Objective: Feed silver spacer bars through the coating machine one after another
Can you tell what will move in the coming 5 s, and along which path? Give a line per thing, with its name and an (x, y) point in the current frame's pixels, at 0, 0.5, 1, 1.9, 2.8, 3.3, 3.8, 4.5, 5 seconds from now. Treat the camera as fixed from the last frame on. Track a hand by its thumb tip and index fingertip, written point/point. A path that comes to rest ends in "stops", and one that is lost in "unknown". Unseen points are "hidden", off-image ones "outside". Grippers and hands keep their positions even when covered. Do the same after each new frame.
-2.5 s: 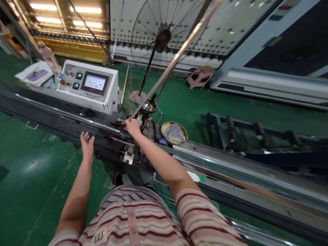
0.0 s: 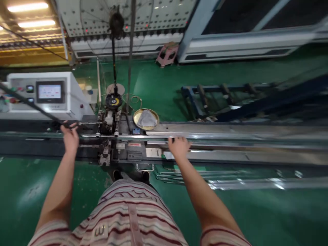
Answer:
silver spacer bar bent into a frame: (126, 137) (181, 133) (164, 138) (118, 89) (145, 127) (198, 145) (229, 142) (147, 141) (125, 137)
right hand: (169, 139)/(173, 138) (240, 126)/(258, 129) (202, 128)/(196, 131) (101, 139)/(100, 141) (131, 133)/(126, 137) unknown

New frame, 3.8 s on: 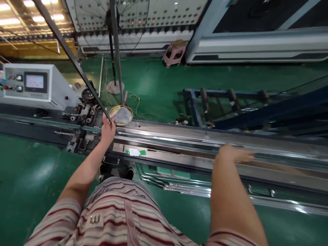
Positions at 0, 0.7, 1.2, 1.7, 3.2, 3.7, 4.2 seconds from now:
silver spacer bar bent into a frame: (164, 140) (97, 130) (90, 126) (83, 127) (80, 121) (162, 139) (149, 135)
left hand: (115, 123)/(105, 110) (53, 117)/(44, 106) unknown
right hand: (220, 143)/(249, 151) (143, 135)/(148, 137) (121, 131)/(133, 129) (96, 121)/(97, 124) unknown

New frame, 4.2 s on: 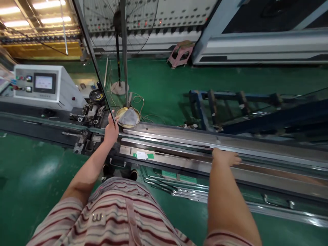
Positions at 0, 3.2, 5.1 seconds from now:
silver spacer bar bent into a frame: (164, 141) (48, 106) outside
left hand: (118, 124)/(113, 111) (15, 168)/(17, 165) outside

